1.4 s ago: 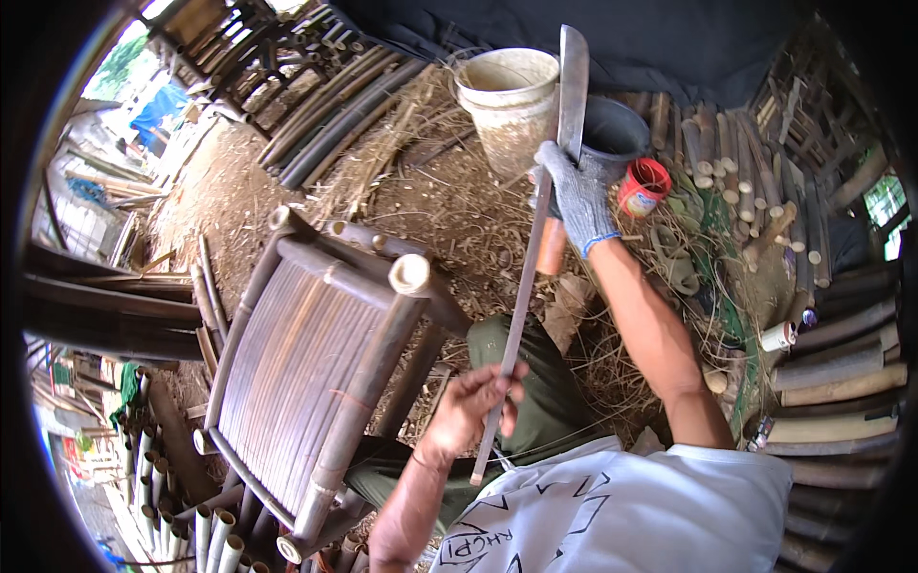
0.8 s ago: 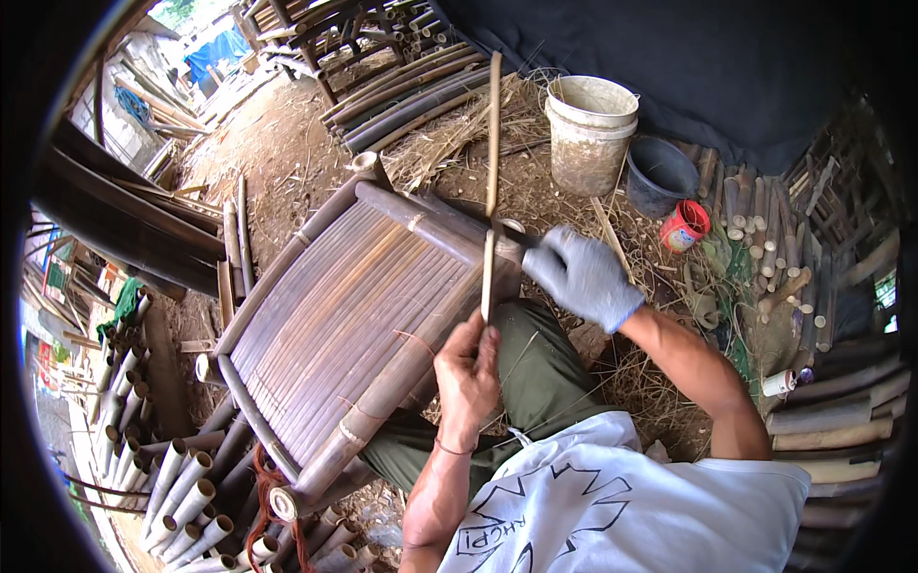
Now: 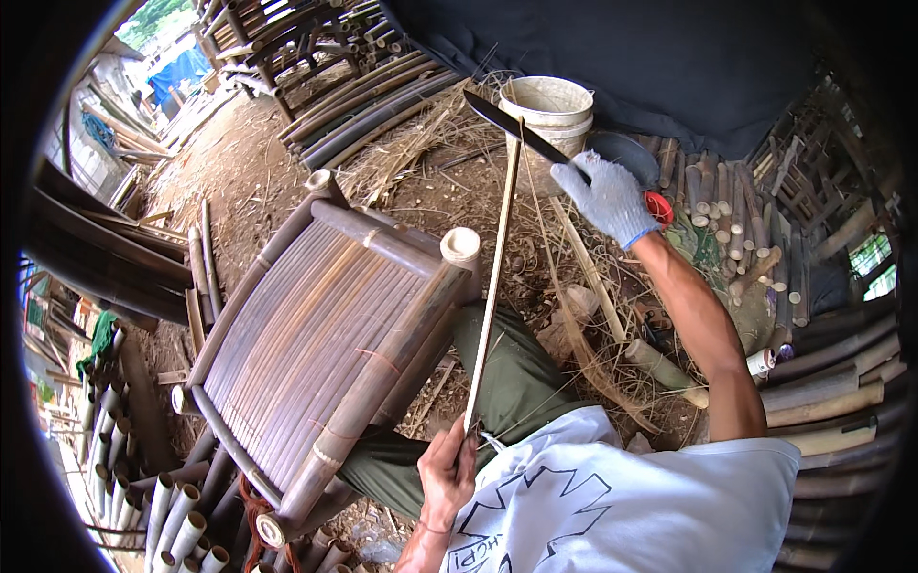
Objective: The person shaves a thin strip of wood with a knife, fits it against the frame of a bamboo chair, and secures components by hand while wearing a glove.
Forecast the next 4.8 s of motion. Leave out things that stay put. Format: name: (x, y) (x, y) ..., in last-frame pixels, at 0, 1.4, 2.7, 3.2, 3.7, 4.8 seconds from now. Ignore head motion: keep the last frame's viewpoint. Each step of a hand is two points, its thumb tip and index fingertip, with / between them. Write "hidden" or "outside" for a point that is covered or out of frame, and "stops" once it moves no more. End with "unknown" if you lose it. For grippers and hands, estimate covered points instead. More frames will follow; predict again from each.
machete with orange handle: (538, 143) (520, 237) (634, 123) (481, 276) (525, 207) (539, 177)
thin bamboo strip: (493, 286) (493, 283) (492, 343) (485, 243) (496, 291) (451, 329)
left hand: (469, 440)/(468, 420) (462, 441)/(461, 414) (434, 489)/(459, 456) (481, 304)/(487, 279) (477, 400)/(482, 372) (529, 407)/(498, 349)
right hand: (554, 170)/(572, 179) (556, 230)/(569, 225) (633, 143)/(639, 168) (508, 302)/(532, 278) (539, 236)/(564, 226) (504, 213)/(509, 231)

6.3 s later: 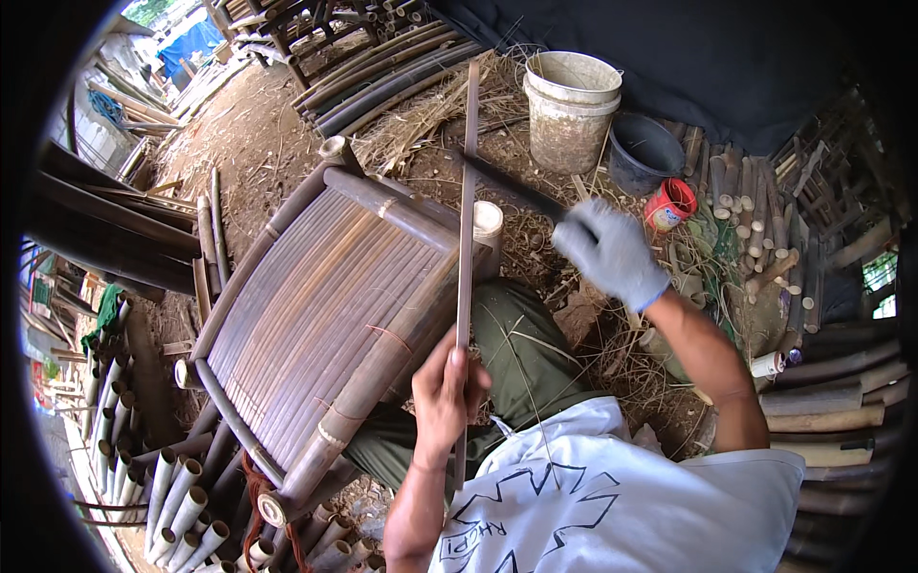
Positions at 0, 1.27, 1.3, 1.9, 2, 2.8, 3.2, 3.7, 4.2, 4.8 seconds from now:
machete with orange handle: (534, 198) (503, 245) (490, 274) (534, 199) (622, 151) (542, 179) (663, 119) (592, 284) (602, 290) (592, 274)
thin bamboo strip: (465, 265) (463, 277) (469, 289) (493, 317) (504, 326) (511, 305) (418, 310) (234, 300) (221, 257) (237, 276)
left hand: (458, 349)/(466, 324) (453, 342)/(475, 317) (454, 325)/(477, 298) (460, 397)/(486, 372) (455, 440)/(480, 418) (497, 387)/(506, 361) (421, 446)/(437, 423) (224, 321)/(222, 325) (207, 275)/(202, 279) (223, 296)/(220, 294)
right hand: (556, 229)/(575, 232) (541, 271)/(563, 255) (526, 299)/(549, 273) (552, 226)/(579, 217) (603, 163)/(613, 180) (556, 218)/(584, 211) (666, 141)/(665, 173) (592, 286)/(604, 305) (609, 300)/(620, 318) (590, 282)/(598, 296)

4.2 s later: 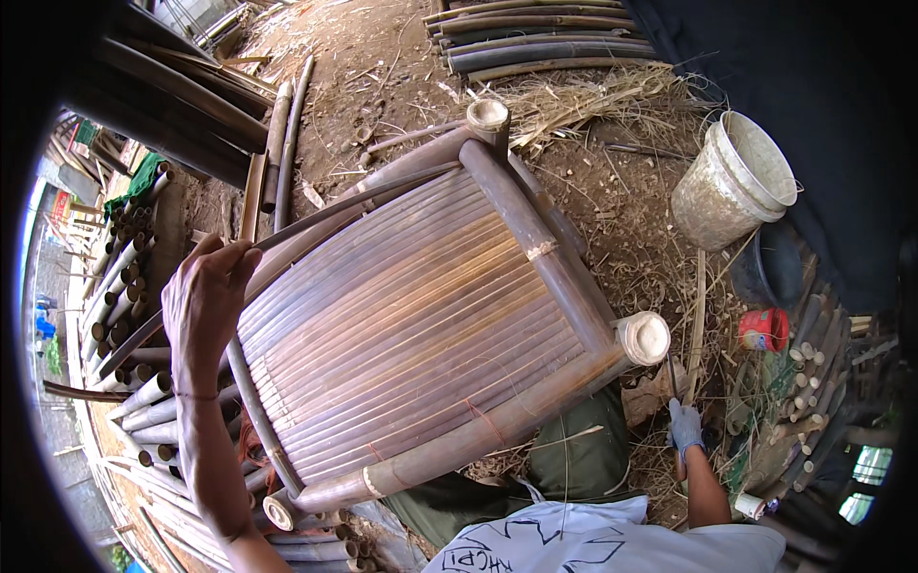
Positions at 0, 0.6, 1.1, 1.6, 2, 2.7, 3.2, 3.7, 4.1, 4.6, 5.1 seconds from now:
machete with orange handle: (673, 387) (675, 372) (693, 237) (675, 230) (677, 358) (252, 297) (244, 308) (244, 305) (214, 290) (351, 401) (351, 401)
thin bamboo strip: (280, 236) (296, 233) (330, 240) (327, 232) (315, 246) (287, 269) (287, 269) (287, 269) (287, 269) (311, 243) (299, 245)
left hand: (254, 253)/(246, 251) (272, 250)/(268, 244) (289, 273)/(279, 281) (316, 249)/(302, 248) (286, 273)/(263, 277) (221, 319)/(208, 312) (221, 317)/(210, 308) (232, 313)/(219, 314) (181, 348)/(193, 352) (265, 282)/(253, 278) (278, 262)/(270, 276)
right hand: (673, 400)/(674, 421) (669, 379)/(668, 394) (677, 262)/(676, 257) (657, 260)/(655, 261) (670, 369)/(675, 366) (305, 261)/(325, 228) (275, 287)/(291, 271) (272, 279)/(283, 271) (242, 265)/(262, 237) (397, 347)/(371, 291) (338, 227)/(340, 211)

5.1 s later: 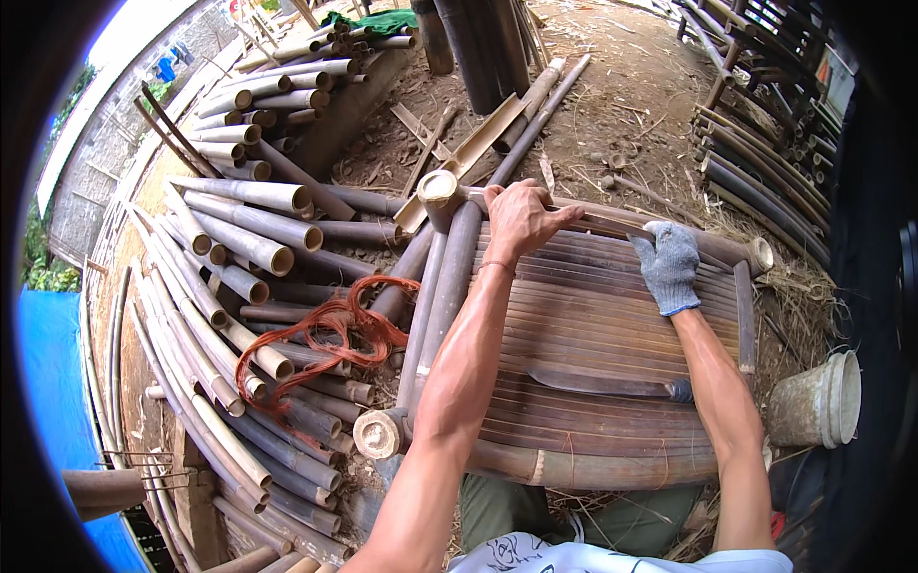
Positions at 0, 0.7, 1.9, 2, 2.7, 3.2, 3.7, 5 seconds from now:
machete with orange handle: (628, 388) (628, 388) (643, 268) (642, 247) (611, 221) (592, 243) (587, 239) (678, 400)
thin bamboo strip: (595, 219) (595, 218) (604, 220) (600, 219) (598, 219) (603, 222) (602, 222) (624, 230)
left hand: (582, 219)/(546, 217) (566, 202)/(555, 199) (470, 216)/(459, 229) (486, 205)/(472, 233) (496, 211)/(478, 229) (490, 208)/(477, 225) (497, 211)/(475, 223) (599, 233)/(564, 218)
right hand: (634, 237)/(648, 229) (632, 231)/(642, 217) (701, 301)/(708, 283) (707, 270)/(719, 263) (677, 223)/(696, 223) (648, 264)/(678, 250) (639, 259)/(663, 242) (702, 330)/(721, 269)

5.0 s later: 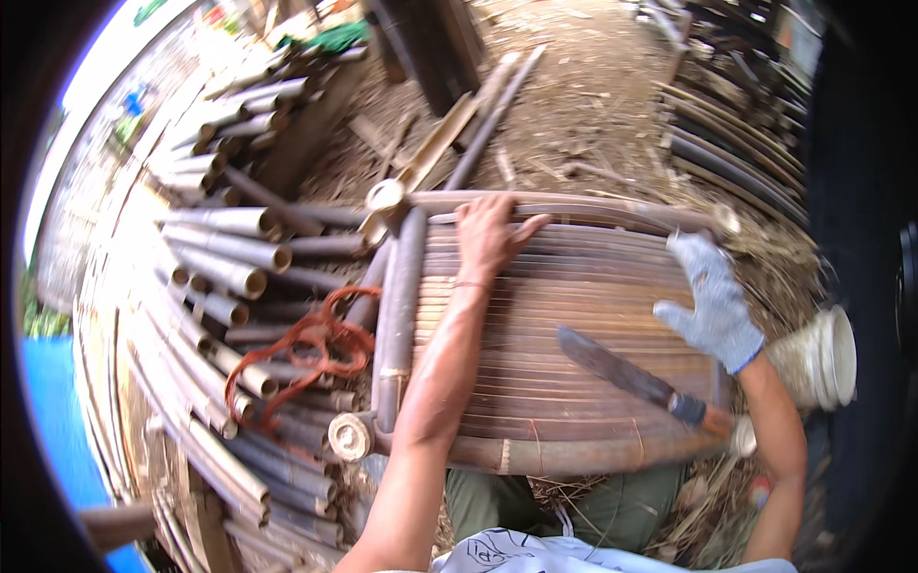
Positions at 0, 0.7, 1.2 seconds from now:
thin bamboo strip: (574, 216) (537, 221) (533, 215)
left hand: (549, 223)/(513, 212) (564, 227)/(527, 230) (521, 211)/(508, 202)
right hand: (664, 308)/(675, 243) (574, 217)/(565, 199) (551, 196)/(557, 165)

